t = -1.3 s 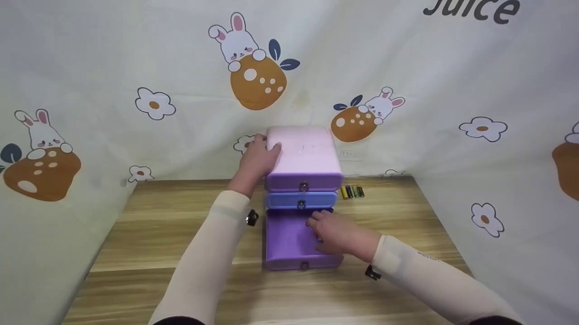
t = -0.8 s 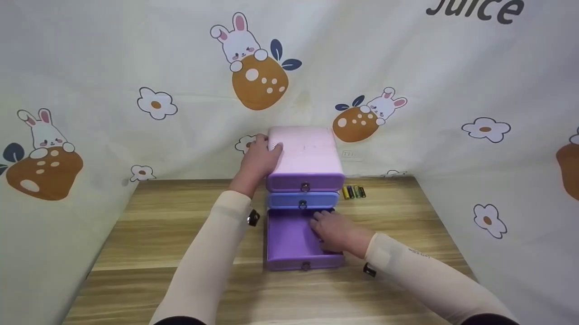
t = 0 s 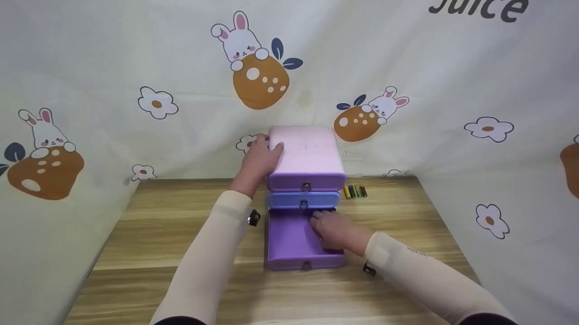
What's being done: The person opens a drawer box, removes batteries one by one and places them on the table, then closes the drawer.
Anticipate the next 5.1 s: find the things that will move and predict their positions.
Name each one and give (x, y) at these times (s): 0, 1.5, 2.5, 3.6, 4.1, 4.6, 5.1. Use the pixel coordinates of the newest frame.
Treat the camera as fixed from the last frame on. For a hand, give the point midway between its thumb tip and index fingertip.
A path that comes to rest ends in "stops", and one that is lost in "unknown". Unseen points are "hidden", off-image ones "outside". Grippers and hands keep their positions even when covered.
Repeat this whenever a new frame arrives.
red battery: hidden (324, 234) (351, 213) (370, 189) (374, 184) (377, 181) (376, 179)
right hand: (314, 234) (319, 238) (346, 219) (365, 194) (368, 190) (370, 187) (371, 186)

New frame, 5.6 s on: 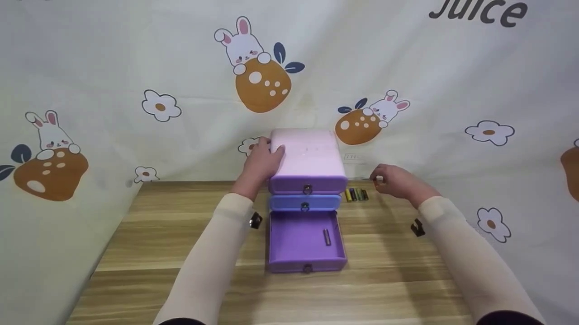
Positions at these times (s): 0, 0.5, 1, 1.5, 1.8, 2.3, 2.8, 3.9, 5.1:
red battery: (376, 181) (373, 184) (372, 188) (371, 191) stops
right hand: (370, 188) (368, 190) (368, 193) (368, 193) (368, 194) (365, 195) (365, 196) (345, 215) (320, 242)

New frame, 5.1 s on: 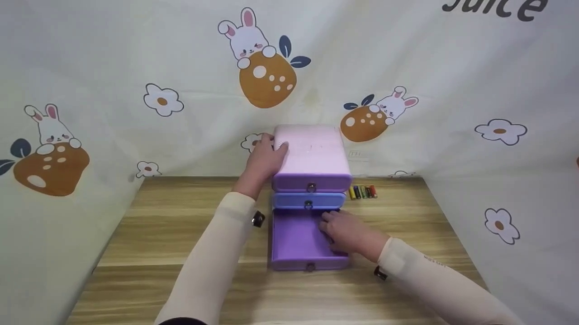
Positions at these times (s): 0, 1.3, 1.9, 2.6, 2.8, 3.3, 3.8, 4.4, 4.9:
brown battery: hidden hidden (329, 231) (335, 230) (339, 227) (349, 217) (361, 206) (369, 195) (372, 187)
right hand: (323, 240) (322, 239) (325, 238) (330, 232) (332, 231) (341, 222) (356, 210) (364, 200) (368, 193)

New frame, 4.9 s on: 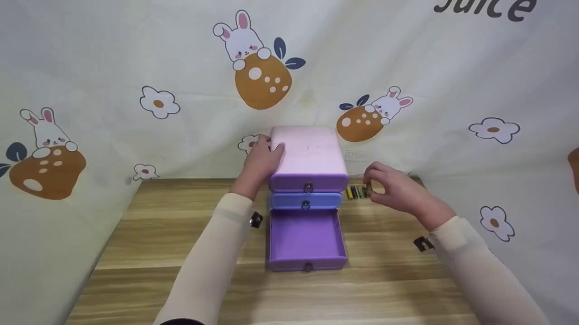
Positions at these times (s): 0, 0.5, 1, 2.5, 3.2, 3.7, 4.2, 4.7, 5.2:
brown battery: (369, 187) (373, 183) (378, 179) (382, 177) (381, 182) (378, 186) (377, 189) stops
right hand: (364, 192) (367, 187) (373, 183) (377, 180) (376, 187) (374, 190) stops

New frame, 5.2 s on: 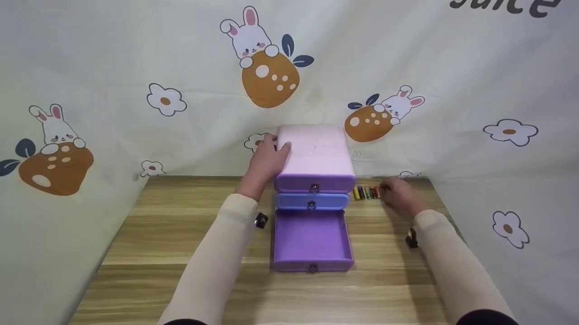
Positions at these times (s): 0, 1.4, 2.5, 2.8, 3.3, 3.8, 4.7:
right hand: (378, 194) (362, 205) (313, 285) (313, 287) (315, 277) (316, 278) (313, 275)

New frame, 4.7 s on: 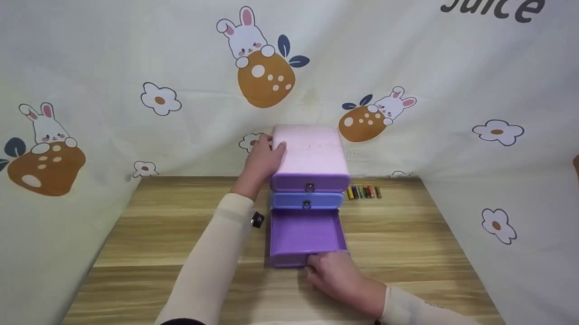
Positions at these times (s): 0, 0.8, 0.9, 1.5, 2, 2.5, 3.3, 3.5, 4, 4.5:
purple drawer: (308, 236) (308, 229) (308, 228) (307, 224) (307, 222) (306, 221) (305, 217) stops
right hand: (308, 274) (306, 262) (305, 260) (307, 254) (307, 250) (307, 246) (304, 239) (302, 238) (300, 235) (300, 232)

